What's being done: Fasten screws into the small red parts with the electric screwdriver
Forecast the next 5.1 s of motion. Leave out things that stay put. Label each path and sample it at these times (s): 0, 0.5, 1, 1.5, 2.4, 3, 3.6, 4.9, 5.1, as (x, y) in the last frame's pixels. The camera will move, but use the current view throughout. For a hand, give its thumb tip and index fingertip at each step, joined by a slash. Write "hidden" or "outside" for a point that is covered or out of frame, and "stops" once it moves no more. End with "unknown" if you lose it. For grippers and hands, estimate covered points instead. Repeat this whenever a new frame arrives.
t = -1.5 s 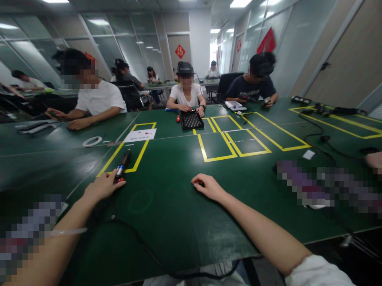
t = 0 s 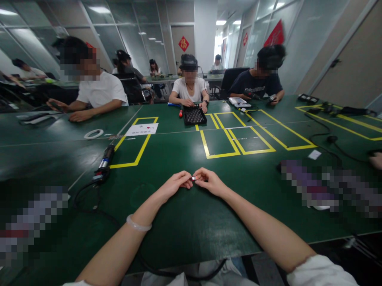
black and blue corded electric screwdriver: (104, 163) (104, 163) (104, 163) (104, 163) (104, 163) (110, 153) hidden (192, 164) (190, 164)
left hand: (191, 176)/(192, 180) (195, 181)/(193, 179) (193, 181)/(192, 178) (193, 182)/(193, 177) (193, 178)/(195, 176) (130, 163)/(122, 154) unknown

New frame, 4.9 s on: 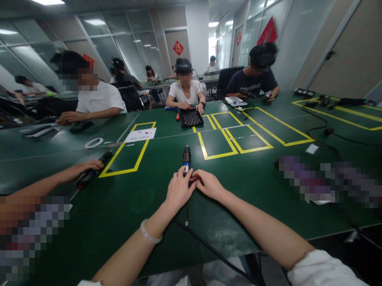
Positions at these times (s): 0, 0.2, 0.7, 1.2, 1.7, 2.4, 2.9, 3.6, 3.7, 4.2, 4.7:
black and blue corded electric screwdriver: (187, 167) (185, 167) (155, 167) (114, 167) (115, 165) (113, 169) stops
left hand: (194, 182)/(193, 169) (191, 179)/(192, 172) (159, 178)/(160, 168) (119, 177)/(118, 170) (122, 170)/(116, 172) (190, 178)/(192, 175) (193, 183)/(192, 182) (191, 181)/(191, 179) stops

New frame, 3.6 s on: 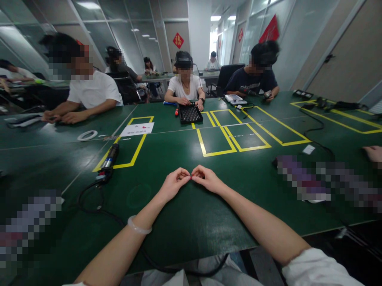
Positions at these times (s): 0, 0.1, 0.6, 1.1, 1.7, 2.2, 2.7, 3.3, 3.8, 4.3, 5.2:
black and blue corded electric screwdriver: (108, 163) (108, 163) (108, 163) (108, 163) (108, 163) (108, 163) (154, 164) (188, 165) (185, 164) (158, 163) (93, 164)
left hand: (190, 177)/(190, 176) (191, 178)/(190, 175) (191, 180)/(190, 178) (190, 180)/(191, 176) (172, 171)/(175, 167) (114, 175)/(106, 171) (161, 178)/(153, 172) (192, 184)/(186, 167) (188, 179)/(187, 166) (157, 179)/(157, 167) (100, 169)/(93, 173)
right hand: (192, 178)/(192, 176) (193, 178)/(192, 176) (194, 180)/(191, 178) (193, 180)/(190, 177) (192, 181)/(192, 179) (191, 179)/(192, 178) (191, 181)/(192, 179) (193, 182)/(193, 179) (191, 183)/(186, 178) (191, 185)/(186, 179) (191, 184)/(187, 183)

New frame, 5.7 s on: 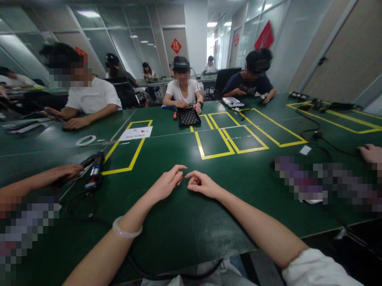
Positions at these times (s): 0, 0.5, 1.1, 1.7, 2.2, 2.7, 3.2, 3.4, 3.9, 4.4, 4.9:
left hand: (183, 173)/(187, 170) (189, 178)/(193, 175) (189, 184)/(189, 185) (188, 183)/(188, 183) stops

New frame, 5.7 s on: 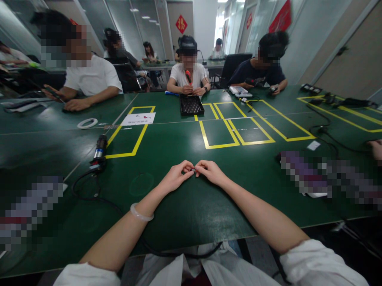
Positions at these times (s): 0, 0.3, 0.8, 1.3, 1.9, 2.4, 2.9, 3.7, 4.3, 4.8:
black and blue corded electric screwdriver: (98, 153) (98, 153) (98, 153) (100, 153) (149, 155) (193, 155) (191, 155) (174, 155) (108, 153) (106, 153)
left hand: (194, 172)/(194, 170) (193, 172)/(193, 170) (172, 156)/(172, 152) (110, 165)/(98, 162) (156, 170)/(146, 162) (194, 174)/(186, 158) (196, 174)/(188, 157) (171, 170)/(165, 156) (114, 163)/(102, 157) (126, 155)/(123, 155)
right hand: (195, 168)/(196, 171) (194, 173)/(194, 170) (195, 171)/(195, 169) (195, 172)/(195, 169) (194, 173)/(194, 170) (197, 169)/(196, 167) (198, 171)/(194, 166) (195, 178)/(188, 171) stops

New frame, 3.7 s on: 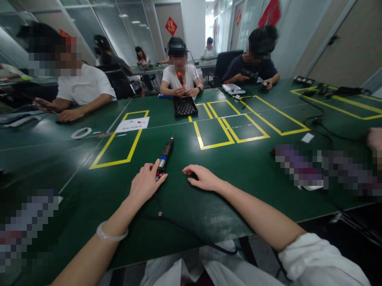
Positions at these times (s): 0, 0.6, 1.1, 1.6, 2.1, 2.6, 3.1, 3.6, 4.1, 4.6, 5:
black and blue corded electric screwdriver: (163, 160) (99, 163) (95, 164) (95, 164) (95, 164) (95, 164) (95, 164) (95, 164) (95, 164) (97, 163) (99, 164)
left hand: (166, 174)/(159, 161) (109, 172)/(97, 166) (120, 163)/(116, 163) (186, 173)/(189, 164) (184, 173)/(187, 175) (186, 178)/(185, 173) (186, 178)/(184, 173) (186, 178)/(184, 174) (183, 174)/(185, 172) (110, 169)/(93, 166) (111, 173)/(99, 169)

